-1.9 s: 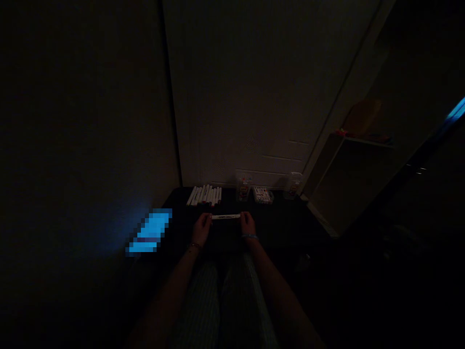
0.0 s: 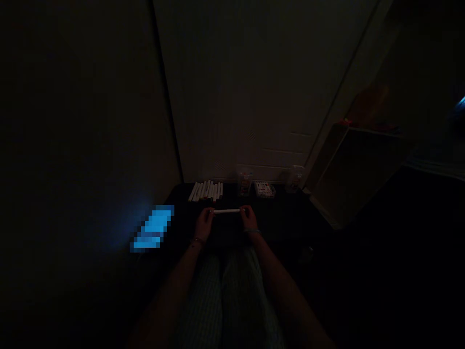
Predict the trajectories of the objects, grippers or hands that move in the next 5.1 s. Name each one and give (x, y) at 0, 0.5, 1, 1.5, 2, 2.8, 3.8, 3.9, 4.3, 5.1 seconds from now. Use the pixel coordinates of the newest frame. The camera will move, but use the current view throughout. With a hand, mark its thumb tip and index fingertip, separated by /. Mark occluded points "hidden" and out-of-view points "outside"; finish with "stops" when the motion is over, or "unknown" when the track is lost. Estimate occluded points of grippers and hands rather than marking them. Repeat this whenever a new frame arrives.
left hand: (213, 213)/(214, 210) (214, 213)/(215, 214) (213, 212)/(215, 215) (214, 214)/(216, 213) (213, 212)/(215, 221) (214, 213)/(215, 212) stops

